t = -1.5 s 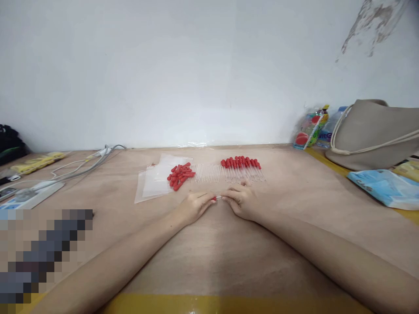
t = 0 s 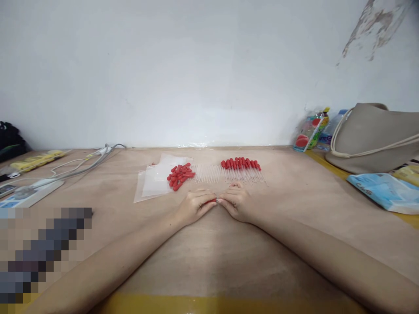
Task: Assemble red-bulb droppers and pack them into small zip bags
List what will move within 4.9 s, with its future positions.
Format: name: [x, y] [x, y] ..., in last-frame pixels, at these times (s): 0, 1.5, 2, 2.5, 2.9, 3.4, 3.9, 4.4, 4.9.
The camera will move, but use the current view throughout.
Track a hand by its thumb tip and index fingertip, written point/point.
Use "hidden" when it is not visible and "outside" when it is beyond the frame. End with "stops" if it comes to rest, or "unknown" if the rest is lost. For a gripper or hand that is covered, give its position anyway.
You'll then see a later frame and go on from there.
red rubber bulb: [212, 201] [254, 162] hidden hidden hidden hidden hidden hidden hidden
red rubber bulb: hidden hidden hidden hidden hidden [182, 176] [212, 194] stops
clear glass dropper tube: hidden hidden hidden [233, 197] [233, 195] [227, 196] [228, 192] [223, 194] [223, 194]
left hand: [216, 203]/[220, 199] [209, 201]/[214, 195] [193, 183]/[195, 177] [193, 183]/[193, 177] [192, 183]/[192, 180] [192, 182]/[191, 181] [211, 200]/[208, 200] [212, 197]/[211, 192] [213, 197]/[215, 193]
right hand: [220, 199]/[220, 204] [248, 169]/[246, 167] [220, 174]/[223, 179] [231, 199]/[229, 202] [228, 201]/[231, 196] [232, 198]/[233, 201] [234, 194]/[233, 195] [230, 198]/[224, 195] [230, 197]/[224, 195]

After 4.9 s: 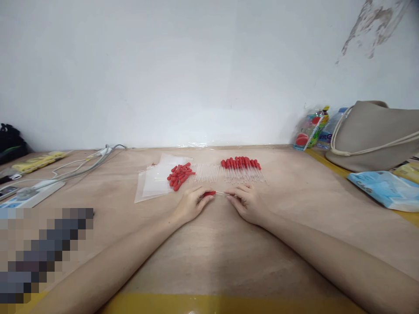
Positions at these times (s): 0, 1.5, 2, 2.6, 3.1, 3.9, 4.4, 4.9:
red rubber bulb: [210, 193] [211, 200] [212, 202] [235, 173] [222, 164] hidden hidden hidden
clear glass dropper tube: [223, 194] [222, 200] [221, 202] hidden hidden hidden hidden hidden
clear glass dropper tube: hidden hidden hidden hidden hidden hidden [214, 167] [226, 198]
left hand: [213, 196]/[215, 193] [216, 202]/[217, 199] [218, 205]/[219, 203] [209, 197]/[209, 195] [207, 197]/[206, 195] [207, 197]/[207, 196] [204, 195]/[204, 194] [188, 173]/[186, 171]
right hand: [230, 197]/[224, 195] [226, 199]/[224, 202] [221, 201]/[224, 206] [229, 174]/[231, 180] [219, 167]/[225, 172] [220, 173]/[221, 175] [219, 170]/[221, 173] [235, 198]/[235, 197]

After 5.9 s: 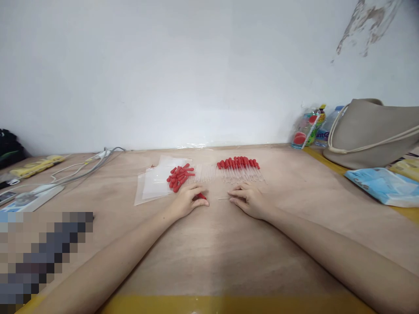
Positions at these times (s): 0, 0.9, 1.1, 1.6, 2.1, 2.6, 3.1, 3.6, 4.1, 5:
red rubber bulb: [202, 197] [208, 194] [208, 194] [210, 200] [210, 202] [210, 201] [238, 166] [227, 163] hidden hidden
clear glass dropper tube: [225, 199] [222, 195] [221, 195] [221, 200] [222, 202] [220, 201] [238, 176] hidden hidden hidden
left hand: [210, 204]/[208, 193] [211, 196]/[211, 195] [212, 197]/[211, 196] [213, 202]/[215, 202] [215, 204]/[216, 204] [215, 204]/[217, 202] [207, 198]/[212, 194] [207, 199]/[211, 194] [206, 198]/[209, 195] [185, 193]/[186, 195]
right hand: [232, 199]/[227, 196] [228, 196]/[226, 197] [228, 197]/[226, 198] [227, 199]/[224, 202] [226, 200]/[225, 204] [222, 200]/[222, 206] [237, 172]/[238, 178] [225, 165]/[229, 171] [217, 173]/[219, 176] [232, 201]/[236, 199]

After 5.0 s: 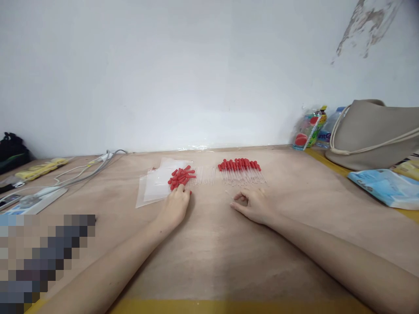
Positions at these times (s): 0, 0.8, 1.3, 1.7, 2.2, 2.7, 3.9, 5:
red rubber bulb: [189, 191] [213, 196] [213, 200] [216, 208] [214, 207] [215, 208] [221, 165] hidden
clear glass dropper tube: [234, 200] [225, 197] [225, 202] [226, 207] [225, 205] [225, 207] hidden hidden
left hand: [187, 195]/[188, 197] [214, 199]/[217, 197] [215, 202]/[219, 201] [217, 208]/[222, 209] [218, 209]/[220, 208] [221, 210]/[221, 207] [213, 207]/[216, 195] [191, 180]/[193, 174]
right hand: [233, 203]/[237, 201] [235, 198]/[227, 196] [231, 205]/[229, 206] [232, 207]/[229, 209] [232, 205]/[229, 207] [227, 204]/[229, 210] [221, 168]/[225, 174] [225, 206]/[221, 200]

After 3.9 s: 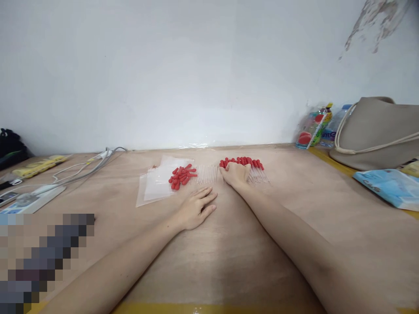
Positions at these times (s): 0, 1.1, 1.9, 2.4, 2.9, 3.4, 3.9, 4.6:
left hand: [215, 207]/[218, 194] [193, 179]/[194, 173] [206, 196]/[212, 193] [216, 198]/[219, 197] [216, 198]/[217, 197] [217, 199]/[220, 199] [220, 204]/[221, 202] [221, 201]/[222, 196]
right hand: [223, 166]/[227, 173] [227, 206]/[224, 200] [239, 196]/[236, 198] [234, 197]/[230, 196] [233, 197]/[230, 197] [234, 198]/[230, 199] [235, 200]/[231, 202] [233, 198]/[230, 198]

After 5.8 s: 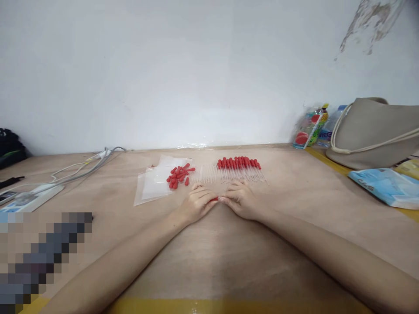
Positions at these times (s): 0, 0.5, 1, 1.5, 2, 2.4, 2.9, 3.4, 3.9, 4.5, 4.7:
red rubber bulb: [213, 201] [250, 162] [239, 163] hidden hidden hidden hidden hidden hidden hidden hidden
red rubber bulb: [187, 181] [187, 181] [187, 181] [188, 182] [189, 182] [190, 183] [207, 196] [213, 193] [213, 197] stops
clear glass dropper tube: hidden hidden hidden hidden hidden [230, 191] [227, 191] [223, 192] [222, 197] stops
left hand: [217, 201]/[218, 200] [215, 204]/[221, 198] [215, 204]/[221, 199] [198, 188]/[199, 185] [191, 185]/[193, 184] [188, 184]/[191, 182] [211, 198]/[213, 194] [214, 194]/[214, 194] [216, 197]/[217, 197] stops
right hand: [221, 199]/[223, 204] [243, 166]/[246, 175] [234, 164]/[236, 167] [216, 180]/[218, 182] [217, 190]/[214, 185] [225, 200]/[230, 196] [230, 194]/[228, 191] [228, 192]/[226, 193] [226, 196]/[223, 198] [230, 196]/[229, 197] [230, 196]/[228, 199]

